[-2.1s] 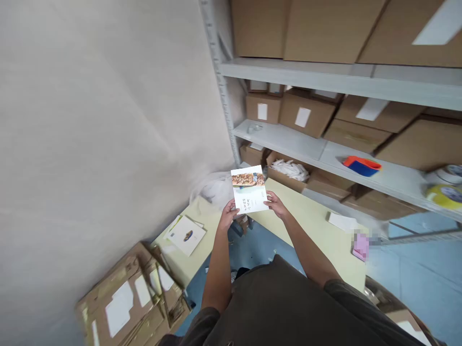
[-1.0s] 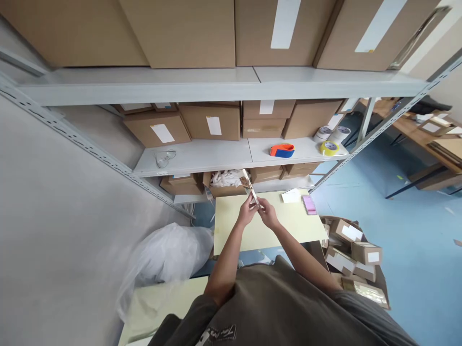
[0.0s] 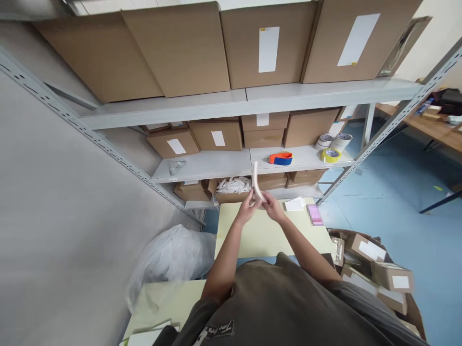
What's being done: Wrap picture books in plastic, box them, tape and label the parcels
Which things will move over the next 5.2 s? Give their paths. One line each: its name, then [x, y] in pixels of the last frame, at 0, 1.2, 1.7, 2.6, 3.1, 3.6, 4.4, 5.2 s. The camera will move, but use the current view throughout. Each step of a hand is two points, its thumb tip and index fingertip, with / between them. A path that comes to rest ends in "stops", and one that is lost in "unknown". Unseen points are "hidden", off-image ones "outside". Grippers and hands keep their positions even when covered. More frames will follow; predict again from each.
white picture book with orange illustration: [256, 183] [249, 208] [247, 218] [228, 211] stops
left hand: [258, 200]/[252, 187] [238, 217]/[237, 208] unknown
right hand: [260, 202]/[258, 192] [259, 218]/[261, 212] [256, 224]/[258, 221] [236, 216]/[238, 215] [262, 206]/[263, 202] [294, 191]/[293, 186] [277, 164]/[278, 159] unknown

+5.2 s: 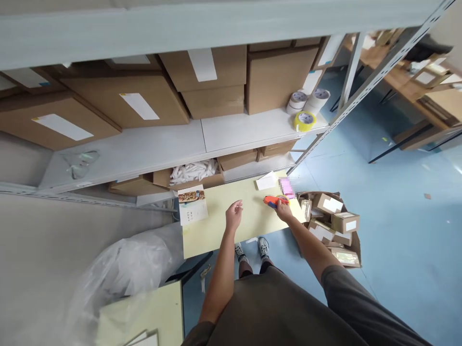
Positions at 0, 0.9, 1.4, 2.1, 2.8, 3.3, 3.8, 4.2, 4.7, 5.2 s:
translucent plastic sheet: hidden hidden hidden hidden [87, 345] [89, 321] [110, 310] [151, 273] [219, 227] [230, 222]
left hand: [240, 206]/[242, 200] [215, 216]/[211, 209] [129, 306]/[122, 301] [139, 286]/[136, 286] outside/[91, 345] [70, 336]/[83, 315] [107, 323]/[91, 317] [140, 288]/[143, 285] [197, 225]/[197, 231] [224, 233]/[221, 222]

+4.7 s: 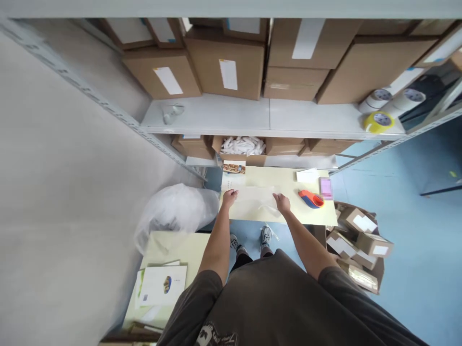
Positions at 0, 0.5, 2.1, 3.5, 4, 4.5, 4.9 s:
translucent plastic sheet: hidden hidden hidden [173, 206] [252, 179] [264, 195] [268, 202]
left hand: [238, 191]/[236, 196] [254, 208]/[253, 197] [201, 236]/[202, 233] [166, 221]/[164, 216] [250, 196]/[249, 196] [273, 211]/[270, 207] [243, 216]/[243, 206]
right hand: [274, 194]/[275, 201] [277, 196]/[281, 197] [176, 213]/[177, 204] [179, 202]/[184, 198] [261, 191]/[261, 187] [279, 204]/[281, 202] [291, 204]/[288, 199]

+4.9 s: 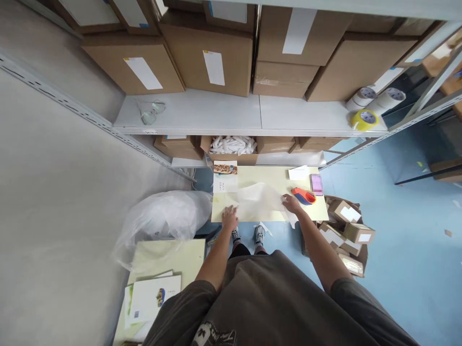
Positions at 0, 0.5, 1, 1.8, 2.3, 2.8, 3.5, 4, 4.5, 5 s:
white picture book with orange illustration: [225, 177] [225, 177] [225, 177] [225, 177] [225, 177] [222, 178] [226, 178] [238, 201] [238, 202] [254, 193]
translucent plastic sheet: [261, 202] [258, 204] [268, 205] [267, 205] [271, 208] [271, 208] [271, 208] [271, 207] [270, 207] [276, 206]
left hand: [237, 218]/[236, 208] [238, 212]/[237, 204] [255, 210]/[248, 199] [253, 211]/[246, 199] [222, 190]/[216, 182] [214, 186]/[214, 185] [214, 193]/[215, 190] [224, 215]/[221, 210] [229, 210]/[227, 210] [255, 209]/[254, 200]
right hand: [284, 203]/[281, 198] [284, 203]/[283, 197] [292, 213]/[291, 199] [287, 212]/[284, 204] [246, 183]/[247, 175] unknown

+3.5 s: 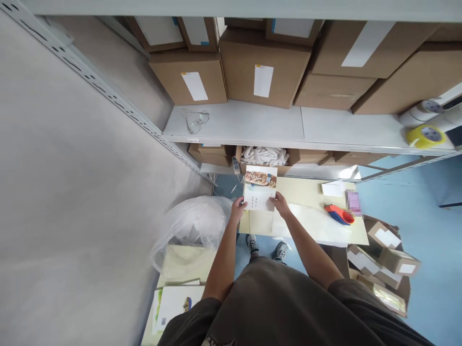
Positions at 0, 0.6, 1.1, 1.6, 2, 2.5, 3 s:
white picture book with orange illustration: [260, 187] [267, 212] [267, 212] [288, 206] [294, 214] [293, 216] [275, 209]
translucent plastic sheet: [303, 223] [301, 221] [301, 222] [310, 222] [309, 222] [304, 223] [292, 218]
left hand: [248, 203]/[248, 199] [253, 225]/[249, 219] [259, 220]/[256, 220] [289, 224]/[288, 213] [290, 222]/[287, 217] [283, 222]/[280, 220] [268, 215]/[265, 213]
right hand: [270, 198]/[270, 196] [279, 219]/[280, 214] [273, 225]/[275, 216] unknown

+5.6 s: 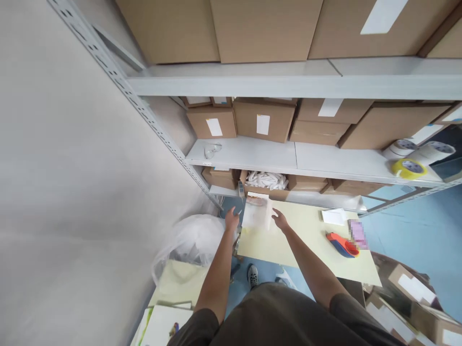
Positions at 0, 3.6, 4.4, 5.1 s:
flattened cardboard box with white labels: hidden outside outside [195, 315]
left hand: [237, 214]/[235, 206] outside outside outside
right hand: [271, 215]/[270, 209] outside outside [265, 310]/[252, 281]

